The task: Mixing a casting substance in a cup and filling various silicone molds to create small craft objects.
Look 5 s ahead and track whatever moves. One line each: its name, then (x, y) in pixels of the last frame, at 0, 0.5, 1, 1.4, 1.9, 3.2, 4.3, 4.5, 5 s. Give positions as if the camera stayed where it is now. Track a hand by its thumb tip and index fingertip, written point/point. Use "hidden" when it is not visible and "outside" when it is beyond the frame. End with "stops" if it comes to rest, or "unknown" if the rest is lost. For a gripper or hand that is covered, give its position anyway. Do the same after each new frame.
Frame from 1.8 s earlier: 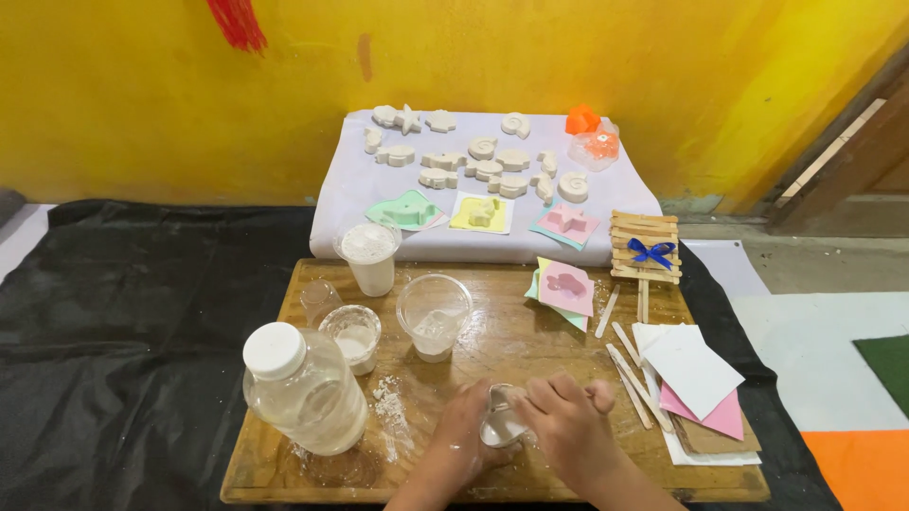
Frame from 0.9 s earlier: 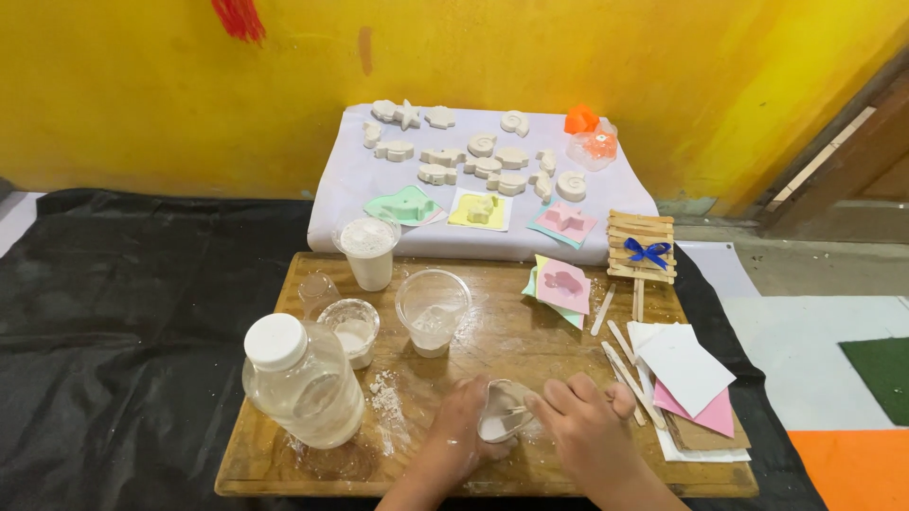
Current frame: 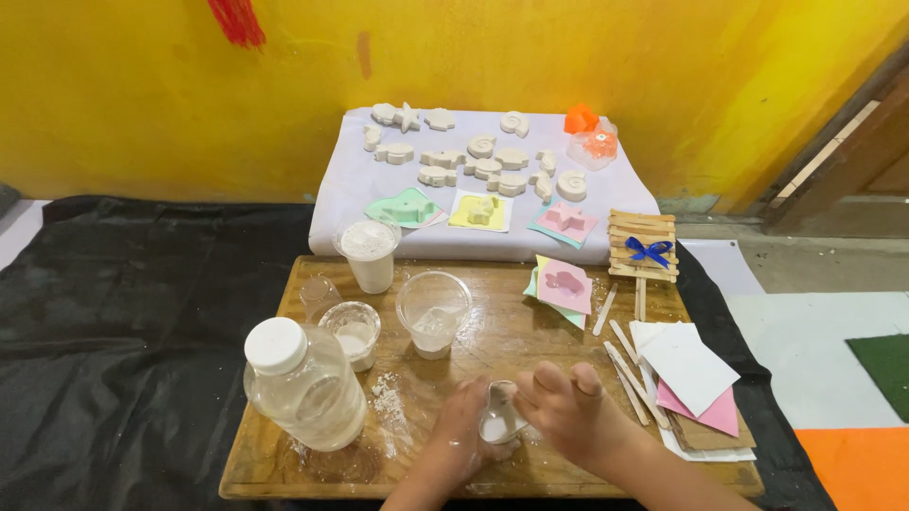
wooden stirring stick: (507, 403) (501, 415) (509, 429) (513, 407) (501, 394) (513, 402) (508, 414) (501, 398) (506, 405)
left hand: (514, 449)/(496, 387) (513, 453)/(501, 389) (514, 449)/(499, 383) (512, 453)/(499, 388) (517, 450)/(499, 393) (517, 433)/(494, 386) stops
right hand: (549, 396)/(536, 411) (541, 409)/(521, 412) (560, 419)/(526, 429) (577, 406)/(542, 414) (549, 383)/(529, 398) (570, 403)/(545, 412) (559, 410)/(528, 408) (552, 394)/(520, 399) (562, 403)/(522, 399)

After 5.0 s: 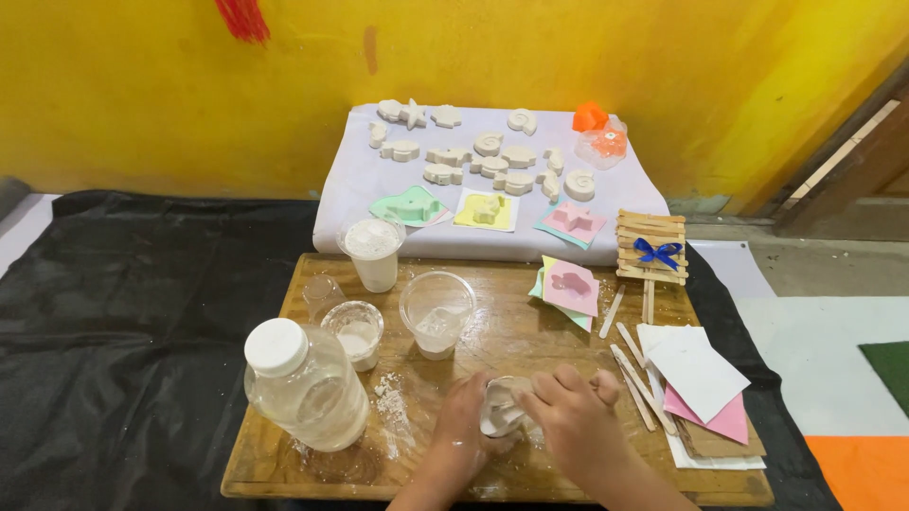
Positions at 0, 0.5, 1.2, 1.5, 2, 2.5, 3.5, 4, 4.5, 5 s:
right hand: (566, 408)/(526, 404) (562, 400)/(524, 400) (531, 387)/(518, 404) (576, 411)/(552, 421) (564, 396)/(536, 402) (555, 397)/(529, 403) (548, 392)/(532, 405) (571, 402)/(542, 413) (538, 409)/(528, 410) (556, 410)/(529, 415)

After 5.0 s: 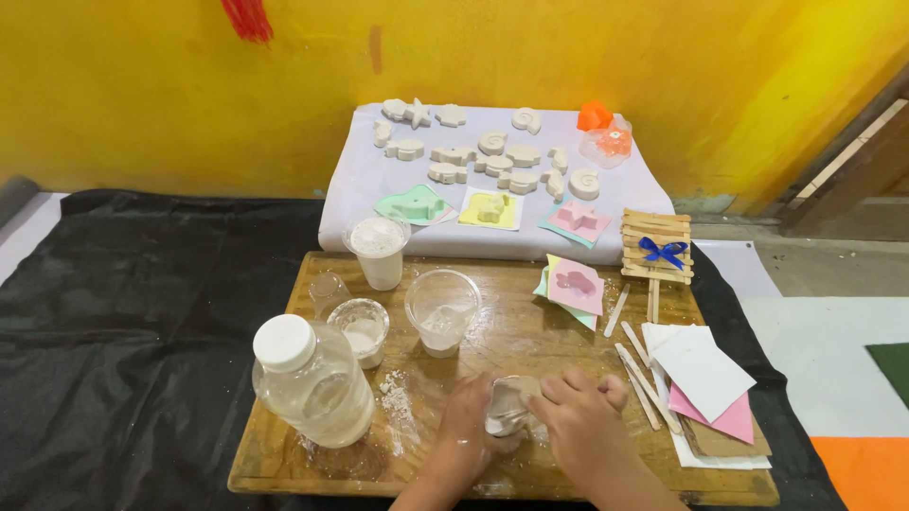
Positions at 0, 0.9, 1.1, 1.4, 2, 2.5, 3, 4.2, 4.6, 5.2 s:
wooden stirring stick: (516, 417) (519, 396) (519, 422) (517, 390) (519, 420) (527, 395) (527, 395) (527, 395) (525, 417) (527, 420)
pink silicone mold stacked with a yellow one: (575, 284) (575, 284) (575, 284) (575, 284) (575, 284) (570, 284) (585, 274) (518, 327) stops
mint green silicone mold: (568, 305) (568, 305) (568, 305) (568, 305) (568, 305) (568, 305) (568, 305) (577, 366) (592, 365) (592, 365)
left hand: (523, 437)/(505, 386) (522, 436)/(508, 396) (523, 433)/(504, 393) (513, 413)/(506, 384) (522, 439)/(500, 382) (523, 434)/(501, 382) (521, 438)/(503, 383) (523, 444)/(503, 382) (516, 450)/(506, 383) (514, 450)/(504, 383)
right hand: (559, 408)/(532, 414) (565, 393)/(548, 406) (571, 415)/(537, 420) (562, 390)/(536, 396) (557, 410)/(537, 414) (568, 314)/(574, 297) (601, 290)/(594, 294) (561, 410)/(563, 371) (562, 399)/(551, 401) (556, 402)/(545, 406)

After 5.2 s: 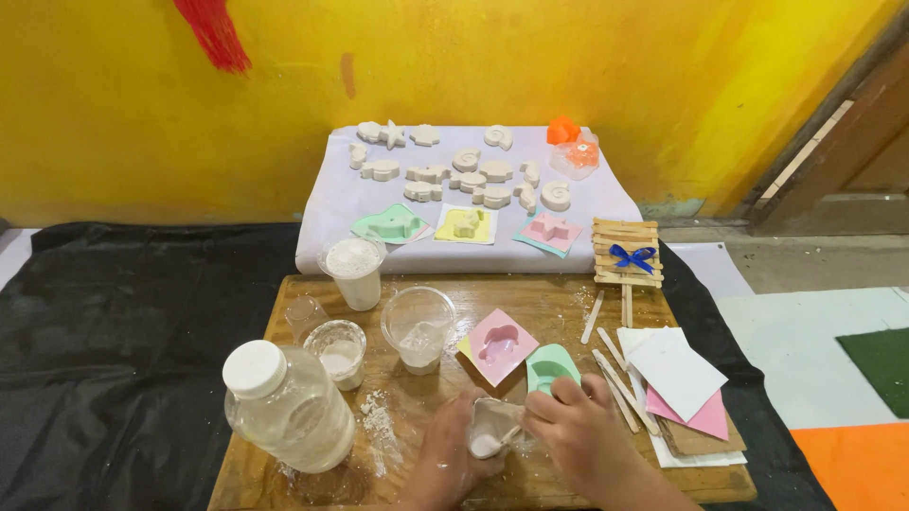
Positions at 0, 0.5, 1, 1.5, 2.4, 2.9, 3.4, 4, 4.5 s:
small clear plastic mixing cup: (493, 427) (488, 424) (502, 419) (512, 407) (511, 390) (500, 373) (515, 385) stops
wooden stirring stick: (511, 433) (506, 424) (496, 396) (503, 390) (518, 392) (513, 368) (522, 369) (519, 378) (532, 384)
left hand: (500, 464)/(487, 397) (504, 452)/(492, 394) (524, 440)/(507, 393) (528, 430)/(517, 385) (529, 399)/(507, 366) (521, 392)/(489, 344) (526, 416)/(504, 360) (525, 416)/(504, 364) (533, 418)/(512, 367)
right hand: (537, 412)/(526, 417) (537, 406)/(533, 423) (542, 388)/(525, 403) (542, 378)/(529, 393) (575, 368)/(563, 392) (564, 352)/(545, 365) (569, 347)/(547, 357) (543, 352)/(535, 370) (565, 362)/(556, 375)

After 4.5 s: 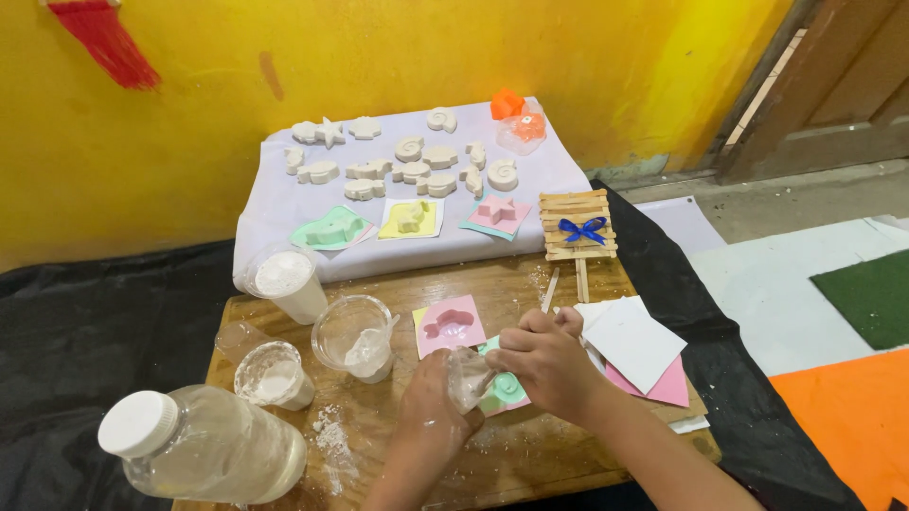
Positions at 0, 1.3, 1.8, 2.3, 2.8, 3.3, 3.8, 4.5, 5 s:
small clear plastic mixing cup: (470, 380) (472, 379) (440, 399) stops
wooden stirring stick: (483, 378) (481, 362) (448, 410) (441, 411) (449, 404) (448, 401) (443, 405) (425, 391) (434, 398)
left hand: (484, 414)/(459, 364) (489, 410)/(465, 360) (453, 397)/(450, 380) (425, 382)/(432, 380) (462, 421)/(422, 373) (455, 407)/(426, 378) (459, 408)/(427, 386) (422, 386)/(434, 381) (420, 378)/(432, 376)
right hand: (506, 354)/(497, 369) (516, 354)/(502, 371) (474, 373)/(463, 396) (478, 383)/(461, 399) (497, 384)/(476, 397) (484, 377)/(473, 393) (486, 371)/(474, 395) (458, 372)/(448, 387) (482, 382)/(463, 400)

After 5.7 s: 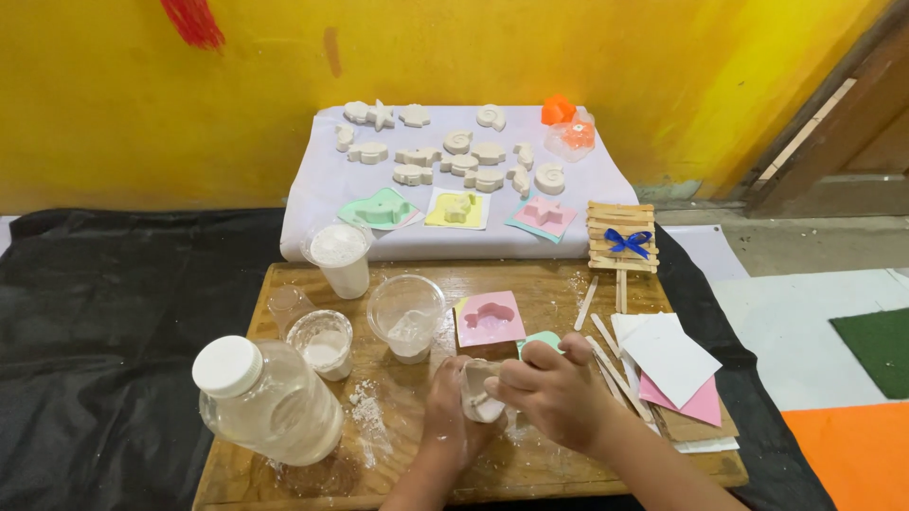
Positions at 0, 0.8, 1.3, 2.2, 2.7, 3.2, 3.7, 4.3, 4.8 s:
small clear plastic mixing cup: (481, 392) (483, 394) (487, 394) (513, 384) (509, 377) (508, 379) (512, 378) (522, 382) (523, 378)
wooden stirring stick: (480, 399) (484, 374) (483, 373) (519, 371) (519, 360) (521, 355) (525, 372) (527, 356) (534, 368)
left hand: (494, 392)/(477, 372) (472, 378)/(475, 370) (499, 396)/(484, 375) (535, 410)/(509, 358) (524, 407)/(501, 353) (516, 414)/(497, 358) (517, 415)/(497, 354) (516, 419)/(505, 377) (505, 414)/(501, 373)
right hand: (510, 380)/(499, 392) (523, 363)/(503, 369) (526, 370)/(504, 372) (555, 353)/(539, 368) (558, 345)/(538, 357) (554, 342)/(536, 358) (556, 346)/(533, 366) (559, 337)/(543, 356) (566, 348)/(542, 360)

